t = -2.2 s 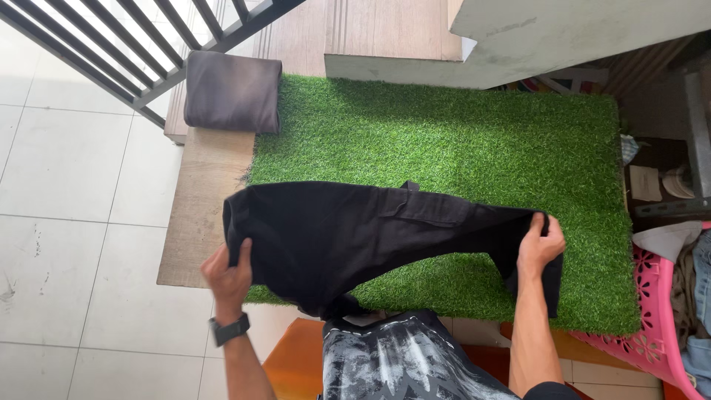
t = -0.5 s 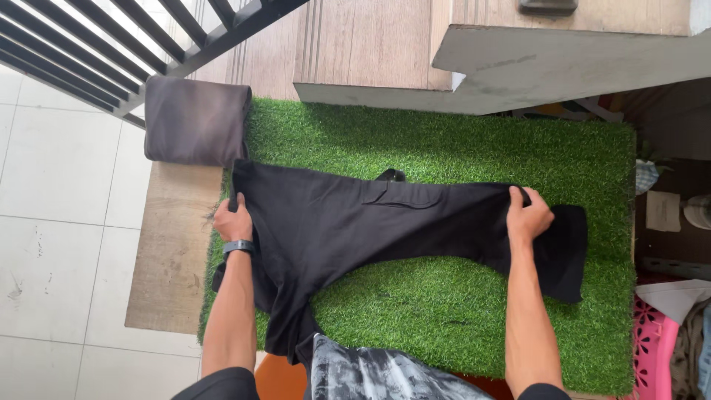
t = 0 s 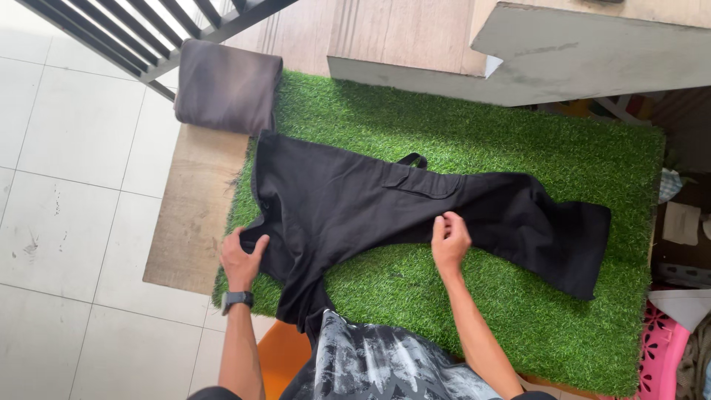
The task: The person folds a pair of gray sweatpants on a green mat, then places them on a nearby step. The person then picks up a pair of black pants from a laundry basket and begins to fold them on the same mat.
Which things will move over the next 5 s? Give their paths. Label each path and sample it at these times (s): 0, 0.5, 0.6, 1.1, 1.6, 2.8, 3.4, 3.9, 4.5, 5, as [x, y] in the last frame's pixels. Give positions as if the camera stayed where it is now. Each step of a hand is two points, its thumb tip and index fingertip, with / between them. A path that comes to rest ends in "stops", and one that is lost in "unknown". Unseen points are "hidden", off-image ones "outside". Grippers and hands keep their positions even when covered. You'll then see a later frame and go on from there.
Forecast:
black cargo pants: [372, 206] [369, 213] [370, 212] [364, 214] [377, 208] [386, 203] [393, 206] [400, 211] [410, 215] [421, 213]
left hand: [263, 237]/[242, 231] [239, 260]/[228, 254] [238, 265]/[225, 261] [279, 219]/[267, 206] [347, 162]/[343, 148] [448, 224]/[452, 210] [455, 247]/[466, 235] [461, 259]/[469, 248] [496, 260]/[514, 245] [531, 250]/[532, 235]
right hand: [439, 219]/[444, 215] [416, 229]/[423, 228] [416, 230]/[424, 228] [469, 232]/[470, 227] [512, 188]/[533, 174] [595, 238]/[620, 241] [601, 235]/[610, 242] [624, 219]/[646, 220] [630, 248]/[648, 252] [629, 224]/[653, 227]

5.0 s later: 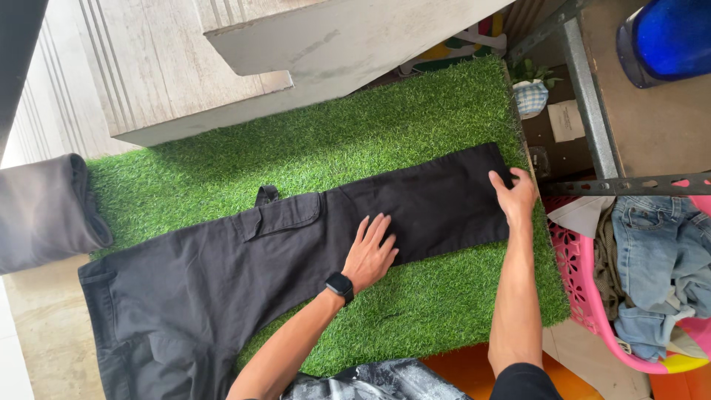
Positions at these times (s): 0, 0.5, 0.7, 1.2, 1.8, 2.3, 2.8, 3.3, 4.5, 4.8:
black cargo pants: [278, 258] [284, 256] [284, 257] [287, 257] [265, 259] [260, 258] [251, 256] [239, 261] [255, 255] [261, 251]
left hand: [396, 252]/[392, 236] [407, 240]/[397, 202] [408, 241]/[384, 199] [408, 240]/[386, 199] [387, 249]/[380, 218] [287, 258]/[265, 231] [288, 266]/[268, 239] [293, 268]/[274, 241] unknown
right hand: [490, 176]/[512, 170] [467, 176]/[484, 168] [407, 206]/[417, 178] [461, 172]/[480, 145] [462, 199]/[494, 185] [323, 237]/[331, 206] [332, 223]/[343, 203] [269, 219]/[263, 195] [320, 176]/[314, 174] [331, 177]/[327, 172]

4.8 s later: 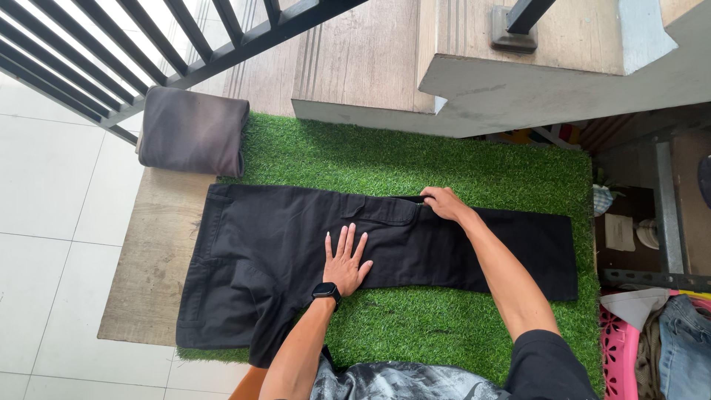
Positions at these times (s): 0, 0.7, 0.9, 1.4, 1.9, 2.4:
black cargo pants: [347, 239] [346, 238] [345, 238] [334, 249] [334, 249] [338, 243]
right hand: [426, 199]/[422, 195] [418, 206]/[430, 209] [419, 204]/[431, 198] [380, 251]/[398, 230] [385, 264]/[405, 246] [379, 265]/[402, 246]

